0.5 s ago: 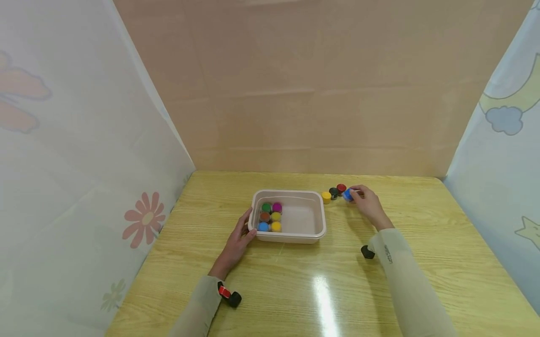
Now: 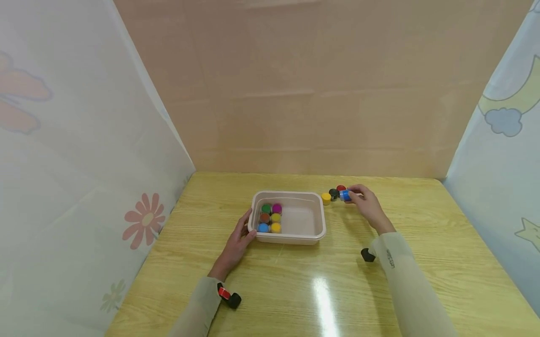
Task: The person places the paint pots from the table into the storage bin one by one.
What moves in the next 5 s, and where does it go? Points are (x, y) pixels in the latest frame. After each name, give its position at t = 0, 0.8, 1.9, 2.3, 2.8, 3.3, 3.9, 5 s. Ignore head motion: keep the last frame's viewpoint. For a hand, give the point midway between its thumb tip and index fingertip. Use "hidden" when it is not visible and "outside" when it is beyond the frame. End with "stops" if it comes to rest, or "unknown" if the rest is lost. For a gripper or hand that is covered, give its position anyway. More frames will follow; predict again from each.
blue paint pot: (345, 196) (347, 193) (340, 190) (336, 191) (327, 190) (321, 191) (315, 192) (300, 195)
right hand: (355, 190) (348, 193) (341, 189) (338, 189) (331, 189) (324, 190) (316, 192) (301, 195)

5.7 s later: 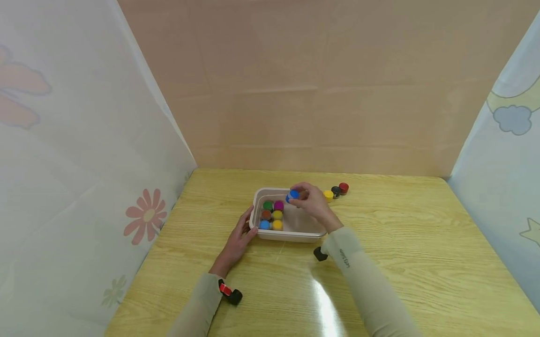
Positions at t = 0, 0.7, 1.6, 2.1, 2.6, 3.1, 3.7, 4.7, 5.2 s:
blue paint pot: (293, 196) (290, 203) (290, 207) stops
right hand: (294, 196) (292, 205) (291, 209) (291, 209) (291, 208) (291, 209) (291, 209) (308, 188) (342, 174)

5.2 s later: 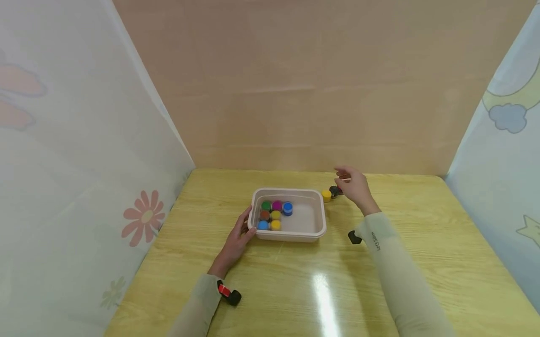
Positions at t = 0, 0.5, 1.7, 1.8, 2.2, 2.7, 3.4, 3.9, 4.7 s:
red paint pot: (341, 188) (341, 188) (345, 190) (345, 190) (346, 188) (348, 183) (348, 177) (343, 176) (329, 176)
right hand: (340, 174) (348, 183) (347, 191) (347, 191) (348, 188) (349, 181) (350, 177) (345, 174) (332, 175)

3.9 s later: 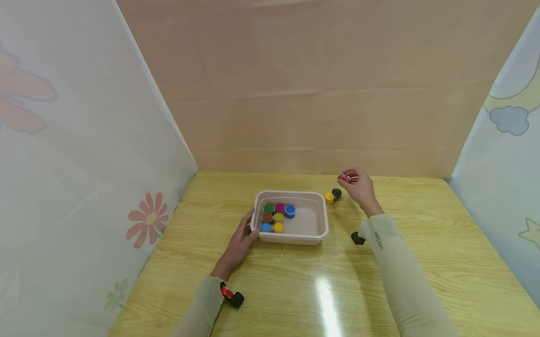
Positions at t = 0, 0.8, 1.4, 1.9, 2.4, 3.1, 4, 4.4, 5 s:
red paint pot: (345, 178) (331, 178) (321, 182) (315, 185) (309, 190) (296, 200) (291, 208) (291, 212) (290, 217)
right hand: (347, 176) (334, 177) (325, 181) (317, 183) (311, 189) (298, 200) (292, 213) (292, 216) (292, 220)

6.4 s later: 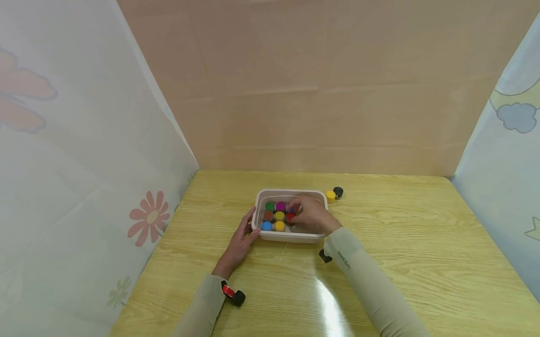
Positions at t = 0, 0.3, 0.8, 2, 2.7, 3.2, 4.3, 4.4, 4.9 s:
black paint pot: (338, 192) (338, 192) hidden (338, 192) (339, 193) (340, 193) (343, 184) (342, 183) (340, 180)
right hand: (294, 218) (296, 211) (315, 191) (343, 190) (344, 192) (346, 189) (350, 180) (350, 179) (348, 176)

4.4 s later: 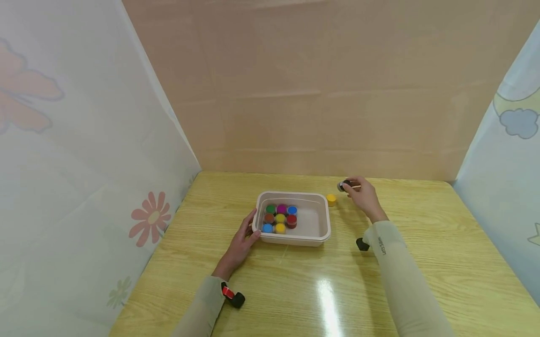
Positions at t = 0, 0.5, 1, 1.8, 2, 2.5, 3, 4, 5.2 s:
black paint pot: (343, 185) (341, 183) (344, 183) (332, 180) (326, 183) (314, 191) (304, 200) (296, 211) (293, 222)
right hand: (351, 182) (349, 179) (348, 183) (334, 179) (329, 182) (316, 190) (307, 200) (297, 213) (295, 228)

